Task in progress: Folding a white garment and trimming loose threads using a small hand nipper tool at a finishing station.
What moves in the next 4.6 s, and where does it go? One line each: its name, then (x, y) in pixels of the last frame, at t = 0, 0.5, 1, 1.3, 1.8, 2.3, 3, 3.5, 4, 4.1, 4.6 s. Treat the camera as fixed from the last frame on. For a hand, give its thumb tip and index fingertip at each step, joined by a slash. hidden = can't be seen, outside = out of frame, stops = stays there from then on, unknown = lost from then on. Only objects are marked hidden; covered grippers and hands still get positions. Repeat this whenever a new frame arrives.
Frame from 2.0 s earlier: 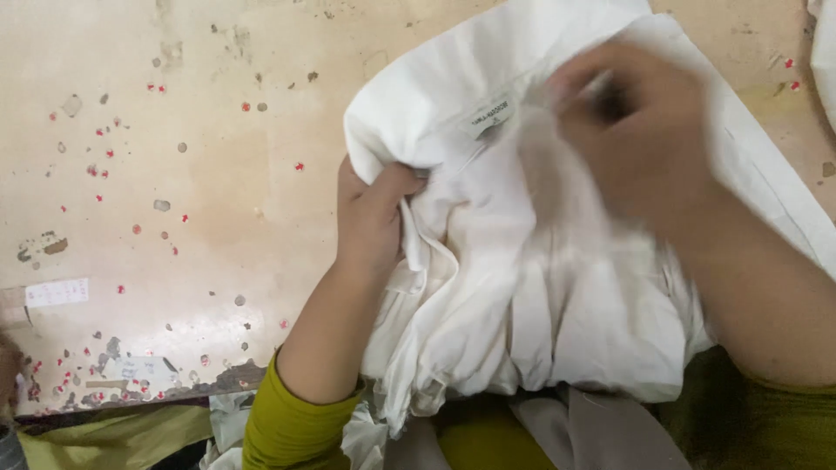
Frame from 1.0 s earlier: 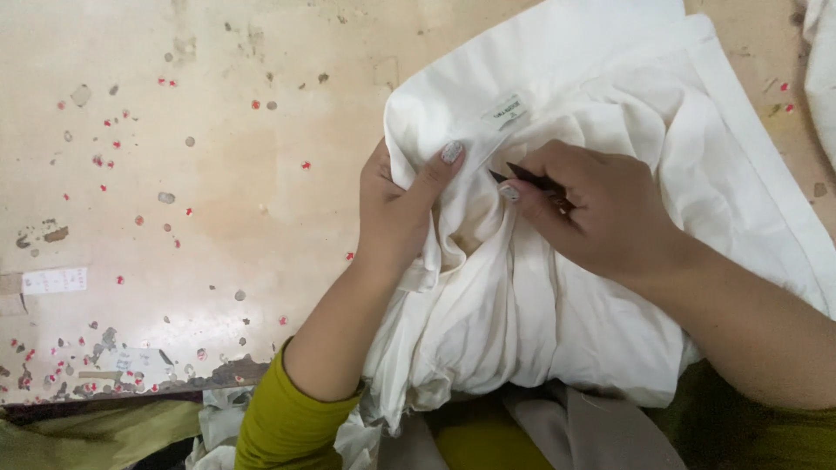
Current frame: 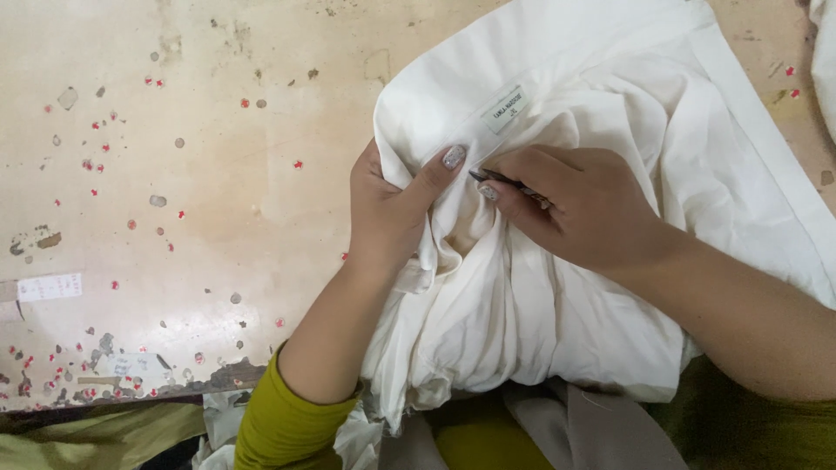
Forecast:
white collared shirt: (549, 235) (545, 239) (553, 228) (550, 240) (546, 254) (540, 254) (545, 241) (560, 221) (553, 232) (543, 257) (541, 261)
orange thread nipper with black blades: (516, 188) (523, 179) (552, 145) (538, 175) (533, 191) (532, 192) (548, 185) (590, 97) (561, 162) (537, 193) (525, 197)
left hand: (456, 151)/(447, 135) (447, 146)/(431, 150) (445, 141)/(444, 123) (418, 131)/(410, 108) (459, 157)/(438, 125) (461, 161)/(439, 132) (463, 161)/(445, 142) (458, 192)/(446, 201) (475, 165)/(476, 146) (466, 156)/(469, 142) (464, 161)/(460, 162)
right hand: (495, 186)/(492, 177) (495, 180)/(485, 172) (494, 190)/(521, 165) (492, 212)/(517, 194) (507, 191)/(506, 186) (508, 189)/(508, 185) (535, 165)/(526, 177) (560, 103)/(586, 115) (551, 179)/(549, 187) (519, 192)/(525, 199) (507, 191)/(517, 200)

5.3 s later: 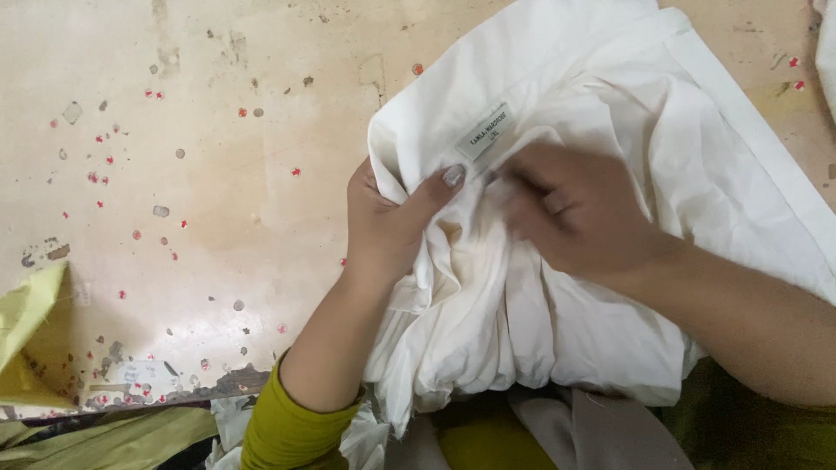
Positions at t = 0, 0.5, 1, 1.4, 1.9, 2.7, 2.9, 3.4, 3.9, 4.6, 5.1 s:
white collared shirt: (536, 255) (528, 268) (527, 270) (531, 264) (527, 270) (531, 272) (532, 276) (537, 233) (552, 224) (545, 260) (542, 259)
orange thread nipper with black blades: (533, 187) (515, 201) (510, 205) (522, 194) (511, 205) (524, 215) (497, 222) (613, 107) (594, 168) (527, 193) (525, 192)
left hand: (454, 172)/(442, 176) (451, 167)/(445, 156) (452, 169)/(448, 156) (452, 166)/(446, 156) (449, 167)/(440, 169) (462, 175)/(440, 187) (463, 175)/(440, 185) (456, 178)/(448, 159) (456, 169)/(453, 141) (461, 170)/(455, 158) (458, 169)/(454, 148)
right hand: (518, 171)/(506, 193) (496, 203)/(496, 199) (495, 203)/(495, 204) (505, 194)/(509, 210) (494, 203)/(499, 203) (498, 189)/(494, 191) (470, 228)/(497, 193) (575, 136)/(580, 105) (580, 155)/(573, 142) (510, 186)/(520, 192) (507, 185)/(522, 192)

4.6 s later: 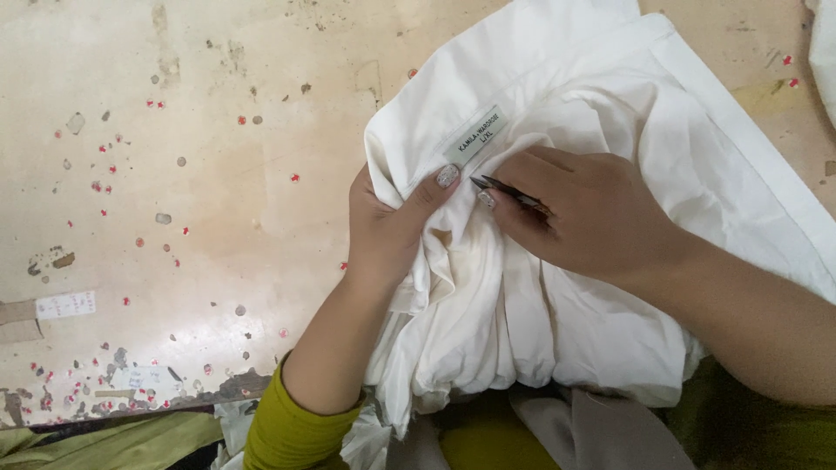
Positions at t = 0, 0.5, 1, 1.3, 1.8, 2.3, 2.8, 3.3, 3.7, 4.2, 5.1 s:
orange thread nipper with black blades: (517, 196) (515, 195) (515, 190) (524, 190) (519, 191) (516, 191) (502, 187) (500, 184) (501, 186) (512, 188) (497, 188)

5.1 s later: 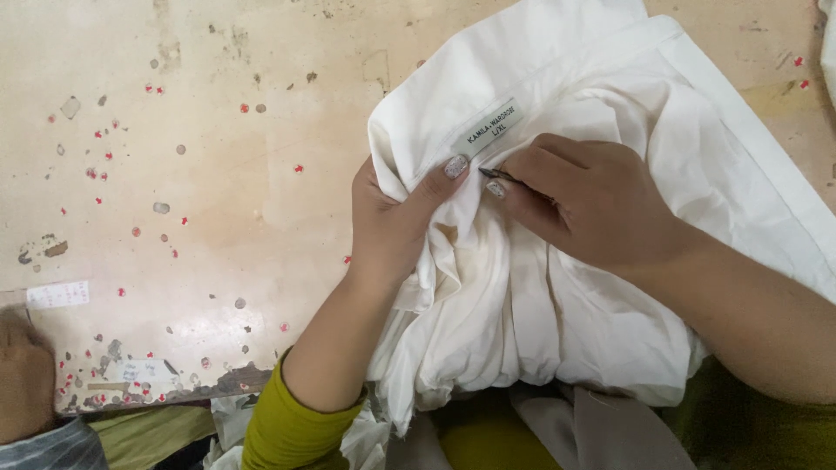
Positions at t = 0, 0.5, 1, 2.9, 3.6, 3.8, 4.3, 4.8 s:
white collared shirt: (538, 245) (549, 232) (570, 220) (565, 216) (584, 245) (587, 236) (571, 272) (571, 278)
orange thread nipper with black blades: (512, 180) (557, 148) outside outside (659, 156) (633, 155) (564, 214) (534, 218)
left hand: (458, 164)/(455, 158) (472, 183)/(493, 178) (444, 181)/(454, 156) (434, 214)/(433, 136) (461, 205)/(462, 165) (465, 209)/(455, 155) (455, 197)/(446, 137) (459, 200)/(453, 144)
right hand: (506, 175)/(516, 186) (512, 175)/(539, 128) (641, 35)/outside outside (705, 101)/(601, 145) (642, 163)/(594, 124) (532, 218)/(532, 201) (519, 222)/(516, 209)

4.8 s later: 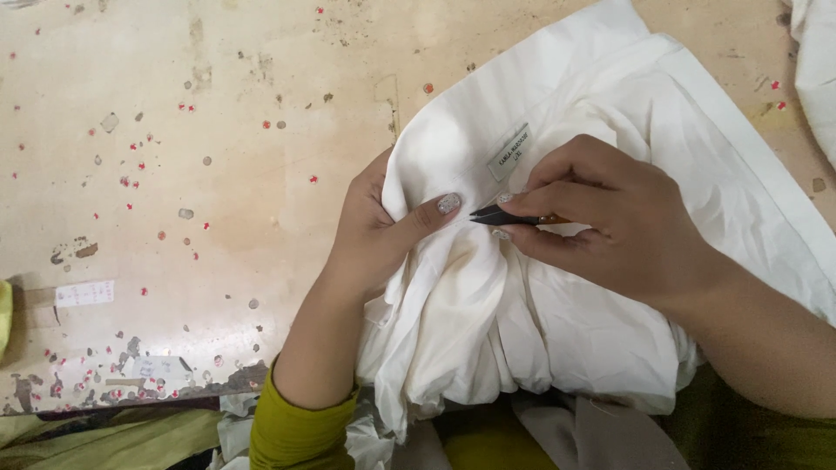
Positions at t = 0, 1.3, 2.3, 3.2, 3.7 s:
white collared shirt: (555, 270) (563, 270) (551, 237) stops
orange thread nipper with black blades: (522, 217) (543, 206) (562, 182) (519, 226) (510, 236)
left hand: (455, 200)/(451, 152) (469, 186)/(448, 148) (459, 197)/(444, 147) (456, 193)/(448, 149) (453, 190)/(445, 152)
right hand: (509, 221)/(506, 208) (499, 236)/(517, 225) (584, 215)/(547, 207) (499, 232)/(512, 226) (497, 239)/(516, 240)

